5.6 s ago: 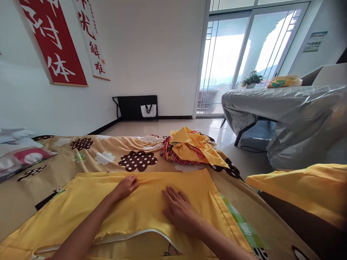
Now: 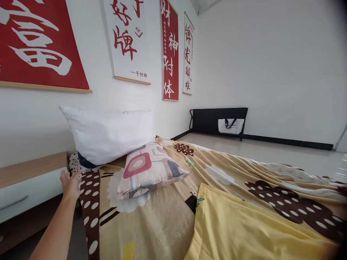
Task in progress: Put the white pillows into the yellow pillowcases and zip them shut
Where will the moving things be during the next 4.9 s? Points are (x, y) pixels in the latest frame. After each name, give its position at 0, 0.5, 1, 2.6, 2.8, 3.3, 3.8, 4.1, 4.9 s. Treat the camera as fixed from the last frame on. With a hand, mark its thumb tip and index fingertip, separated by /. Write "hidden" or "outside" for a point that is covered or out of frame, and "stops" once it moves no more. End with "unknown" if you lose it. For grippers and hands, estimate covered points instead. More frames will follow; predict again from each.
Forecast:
white pillow: (111, 134) (137, 117) (194, 80) hidden hidden hidden hidden hidden hidden

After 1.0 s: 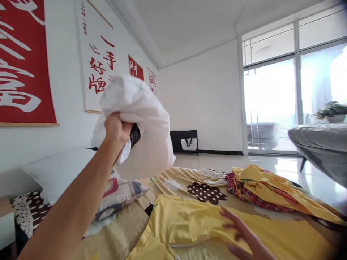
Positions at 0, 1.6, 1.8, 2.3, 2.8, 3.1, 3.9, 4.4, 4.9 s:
white pillow: (141, 130) (249, 237) (249, 232) (272, 242) (300, 259) (290, 258) outside outside outside
left hand: (122, 105)/(116, 96) (205, 196)/(198, 187) (207, 202)/(198, 183) (200, 201)/(197, 200) unknown

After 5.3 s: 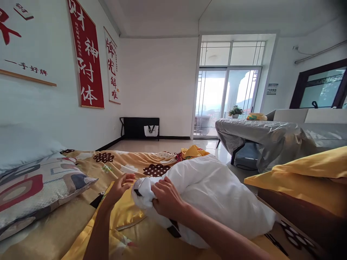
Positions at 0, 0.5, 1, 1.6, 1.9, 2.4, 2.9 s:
white pillow: (206, 199) (203, 197) (195, 205) (193, 202) (196, 207) (195, 205) (198, 204)
left hand: (134, 187)/(135, 178) (151, 185)/(153, 180) (154, 196)/(163, 190) (139, 175)/(138, 181) (139, 175)/(138, 184) (137, 172)/(135, 180) (137, 172)/(134, 177)
right hand: (155, 200)/(153, 199) (160, 185)/(156, 182) (185, 170)/(175, 167) (193, 170)/(187, 168) (185, 207)/(184, 176) (191, 225)/(187, 216) (178, 209)/(178, 210)

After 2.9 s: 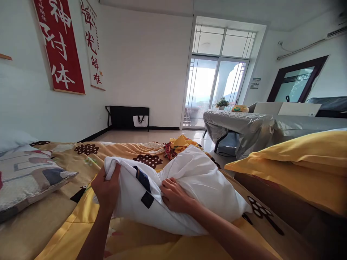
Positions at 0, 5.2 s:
yellow pillowcase: (149, 242) outside
white pillow: (182, 191) (220, 192)
left hand: (118, 164)/(116, 169) (122, 245)/outside
right hand: (163, 197)/(163, 197) (159, 199)/(150, 178)

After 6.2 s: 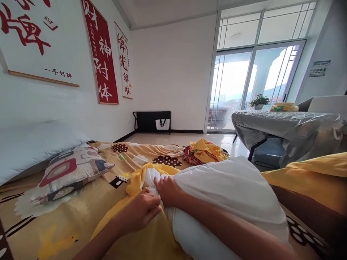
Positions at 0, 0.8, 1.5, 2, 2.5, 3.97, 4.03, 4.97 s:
yellow pillowcase: (146, 235) (146, 245) (152, 242) (151, 240) (144, 233) (167, 239) (166, 239) (158, 233)
white pillow: (225, 206) (214, 207) (209, 201) (215, 202) (219, 206) (210, 200) stops
left hand: (160, 207)/(153, 214) (154, 212)/(158, 210) (137, 218)/(136, 217) (114, 213)/(114, 201) (173, 235)/(167, 234) unknown
right hand: (158, 201)/(155, 179) (154, 224)/(152, 220) (219, 207)/(202, 198) (222, 241)/(202, 227) (191, 217)/(178, 212) (169, 213)/(163, 206) (165, 218)/(161, 202) (133, 216)/(134, 218)

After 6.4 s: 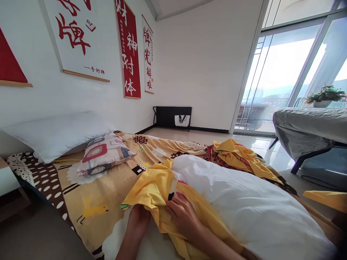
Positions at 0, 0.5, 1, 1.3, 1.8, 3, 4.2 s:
yellow pillowcase: (179, 213) (185, 216) (183, 213) (175, 214) (171, 215) (174, 214) (180, 214)
left hand: (145, 196)/(146, 185) (146, 199)/(146, 198) (143, 200)/(144, 191) (145, 201)/(144, 192) (143, 198)/(142, 190) (142, 202)/(142, 196) (139, 197)/(140, 187)
right hand: (168, 203)/(168, 210) (148, 214)/(148, 224) (155, 222)/(157, 230) (149, 189)/(144, 190) (146, 193)/(146, 193) (150, 196)/(150, 198) (153, 230)/(155, 227)

